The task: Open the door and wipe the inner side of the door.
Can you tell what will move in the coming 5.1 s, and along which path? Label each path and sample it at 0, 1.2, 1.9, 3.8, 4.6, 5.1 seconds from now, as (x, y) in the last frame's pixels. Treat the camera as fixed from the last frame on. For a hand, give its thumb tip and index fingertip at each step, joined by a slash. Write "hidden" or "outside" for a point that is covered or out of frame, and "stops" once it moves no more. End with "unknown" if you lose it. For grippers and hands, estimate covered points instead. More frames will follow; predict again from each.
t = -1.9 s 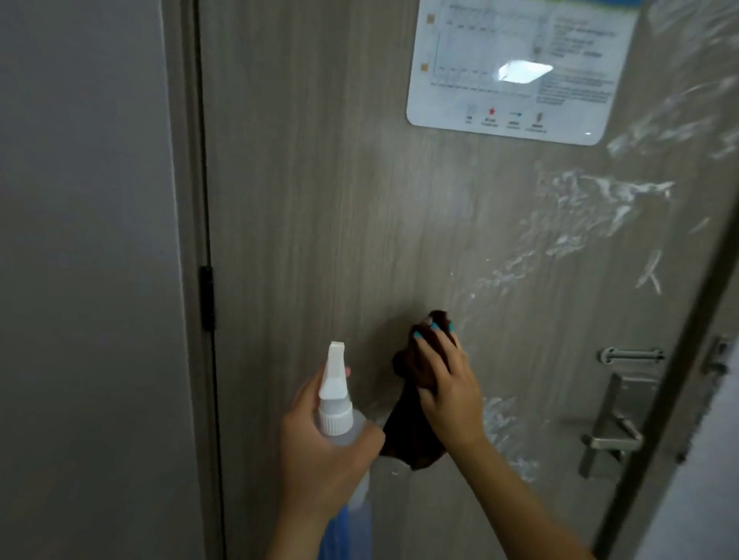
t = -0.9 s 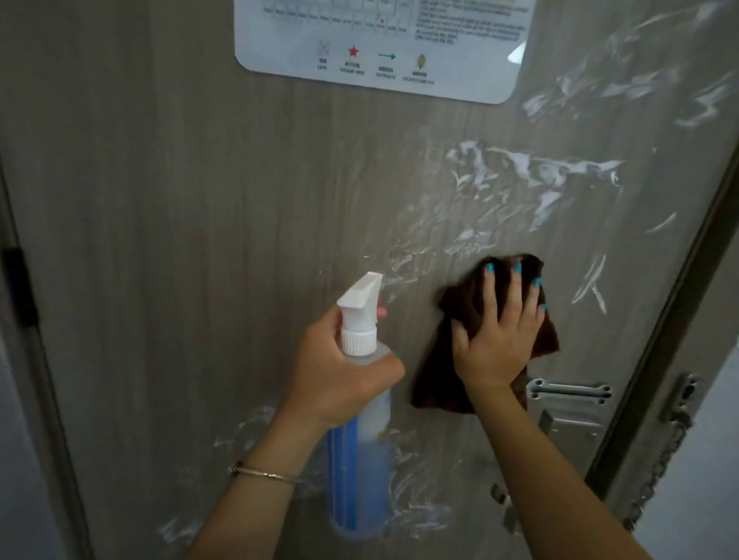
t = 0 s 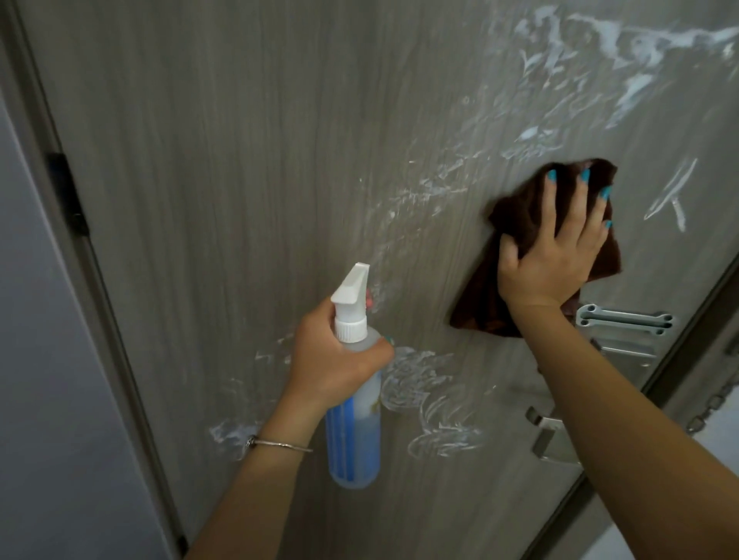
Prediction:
spray bottle with blue label: (353, 387) (368, 406) (435, 299) (549, 204) (424, 168) (413, 262)
dark brown cloth: (537, 252) (539, 255) (542, 256) (583, 259) (538, 258) (534, 259)
left hand: (387, 342)/(373, 316) (404, 364)/(395, 323) (484, 238)/(479, 194) (634, 134)/(625, 103) (485, 87)/(472, 64) (465, 209)/(474, 171)
right hand: (510, 227)/(557, 178) (513, 229)/(557, 179) (513, 229)/(558, 178) (551, 208)/(590, 166) (512, 230)/(558, 179) (513, 228)/(557, 180)

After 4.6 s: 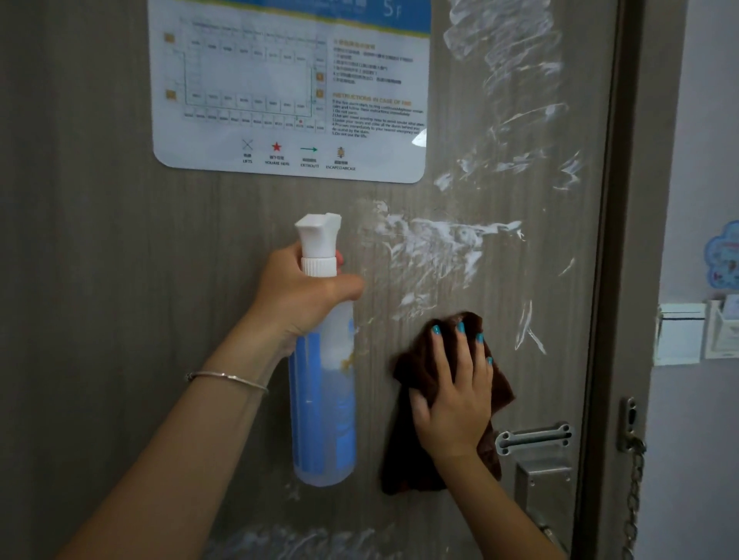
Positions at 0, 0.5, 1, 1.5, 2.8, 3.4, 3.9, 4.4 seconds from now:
spray bottle with blue label: (322, 356) (326, 456) (382, 455) (277, 419) (225, 330) (230, 329) (225, 330) (156, 395)
dark brown cloth: (446, 402) (443, 404) (460, 395) (419, 372) (392, 283) (542, 286) (405, 322) (292, 422)
left hand: (361, 286)/(348, 265) (367, 390)/(369, 346) (428, 393)/(420, 361) (319, 360)/(329, 306) (253, 272)/(263, 226) (250, 276)/(263, 229) (254, 272)/(266, 232) (194, 346)/(208, 293)
right hand: (417, 377)/(441, 329) (417, 375)/(441, 329) (423, 360)/(443, 325) (382, 343)/(404, 293) (357, 253)/(372, 199) (529, 247)/(557, 208) (365, 296)/(392, 239) (259, 406)/(262, 351)

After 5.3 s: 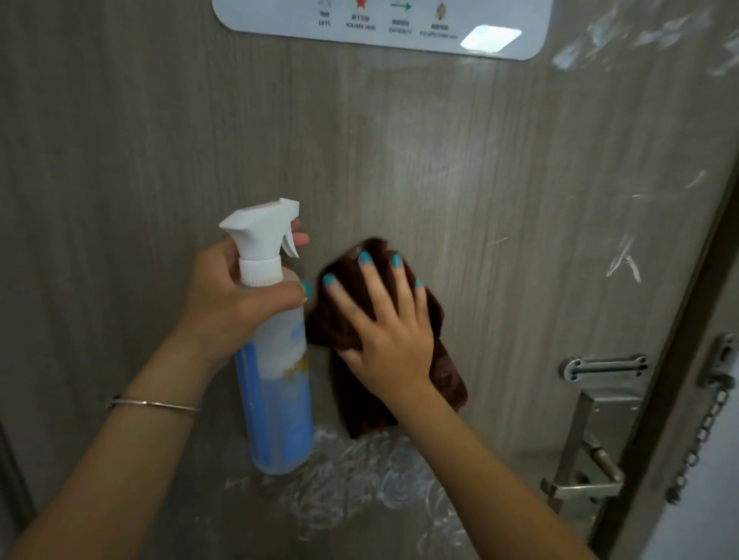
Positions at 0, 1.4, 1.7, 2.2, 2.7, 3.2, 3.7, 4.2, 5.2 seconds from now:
spray bottle with blue label: (273, 344) (292, 410) (295, 495) outside outside outside outside (327, 524) (219, 294)
dark brown cloth: (383, 337) (376, 299) (423, 364) (517, 531) (417, 559) outside outside (500, 219) (340, 160)
left hand: (305, 291)/(306, 250) (324, 348)/(305, 300) (328, 403)/(353, 338) outside/(413, 510) outside/(398, 536) outside/(462, 526) outside outside/(381, 312) (255, 243)/(222, 159)
right hand: (340, 327)/(337, 272) (358, 228)/(336, 212) (407, 245)/(369, 258) (495, 366)/(416, 376) (500, 444)/(483, 432) (456, 448)/(546, 426) outside/(550, 507) (474, 170)/(526, 137) (292, 150)/(290, 94)

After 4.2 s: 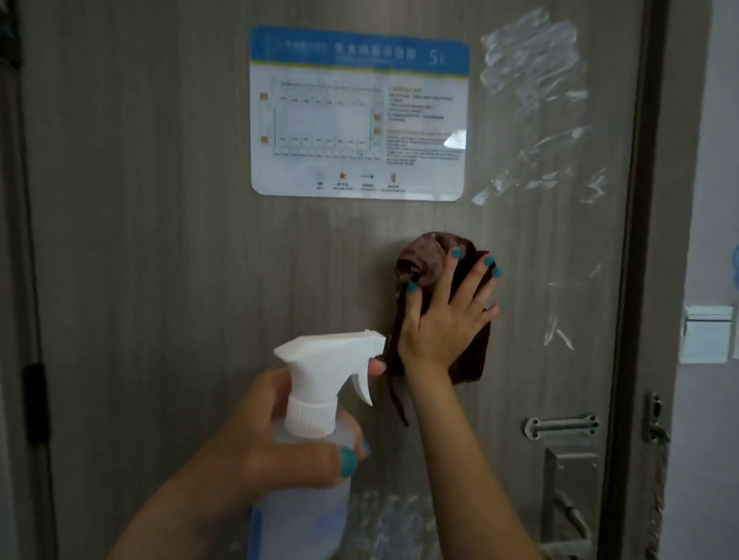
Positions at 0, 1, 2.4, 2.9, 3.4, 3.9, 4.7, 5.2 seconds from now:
spray bottle with blue label: (306, 485) (247, 365) (316, 405) (522, 339) (547, 296) (565, 298) (528, 299) (558, 298)
dark brown cloth: (442, 306) (331, 266) (488, 338) (678, 254) (662, 243) stops
left hand: (337, 504)/(344, 374) (271, 331)/(253, 279) (334, 362)/(327, 346) (530, 283)/(516, 268) (570, 248)/(551, 225) (572, 235)/(569, 201) (555, 225)/(538, 239) (564, 216)/(556, 249)
right hand: (419, 275)/(455, 251) (298, 262)/(297, 227) (470, 315)/(477, 290) (655, 221)/(672, 194) (617, 229)/(628, 195) stops

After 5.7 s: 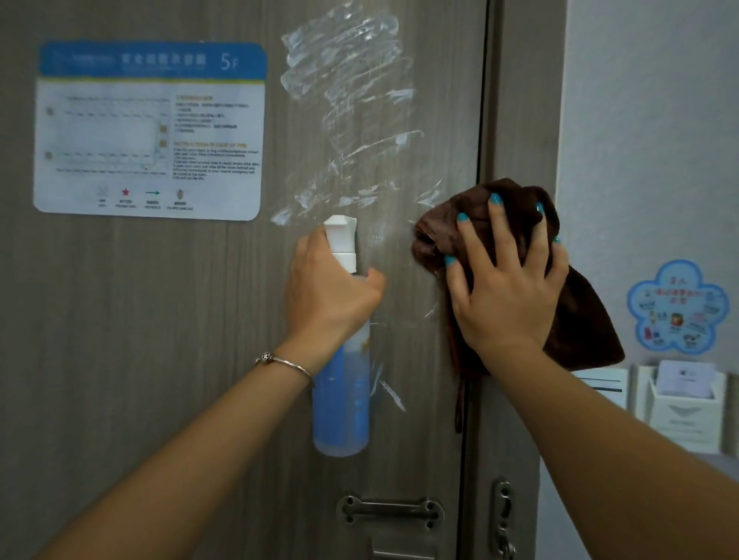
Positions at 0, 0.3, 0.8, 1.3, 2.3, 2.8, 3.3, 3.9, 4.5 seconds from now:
spray bottle with blue label: (342, 344) (301, 324) (270, 297) (218, 323) outside outside outside outside outside
dark brown cloth: (510, 279) (513, 278) (514, 281) (508, 285) outside outside outside outside outside
left hand: (371, 265)/(343, 248) (345, 257)/(324, 234) (299, 224)/(261, 143) (265, 235)/(233, 148) (315, 476)/(272, 396) outside/(277, 548) outside/(250, 554) outside/(270, 540) outside/(273, 456)
right hand: (458, 259)/(473, 216) (457, 261)/(473, 217) (459, 258)/(477, 216) (467, 257)/(481, 221) outside/(317, 513) outside outside outside outside

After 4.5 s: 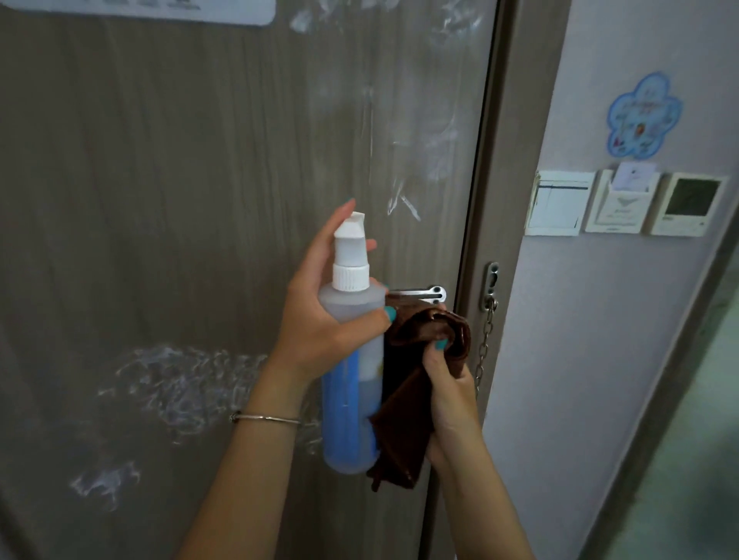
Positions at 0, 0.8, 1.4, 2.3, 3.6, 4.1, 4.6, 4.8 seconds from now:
spray bottle with blue label: (352, 352) (353, 140) (389, 18) outside (236, 19) outside outside outside
dark brown cloth: (416, 387) (555, 38) (549, 49) (549, 52) (390, 93) outside (350, 41) (348, 68)
left hand: (388, 312)/(358, 211) (387, 79)/outside outside outside outside outside outside outside
right hand: (424, 344)/(412, 321) (492, 31)/outside (491, 46)/outside (488, 47)/outside (334, 91)/(346, 33) outside (292, 29)/outside (292, 52)/(300, 0)

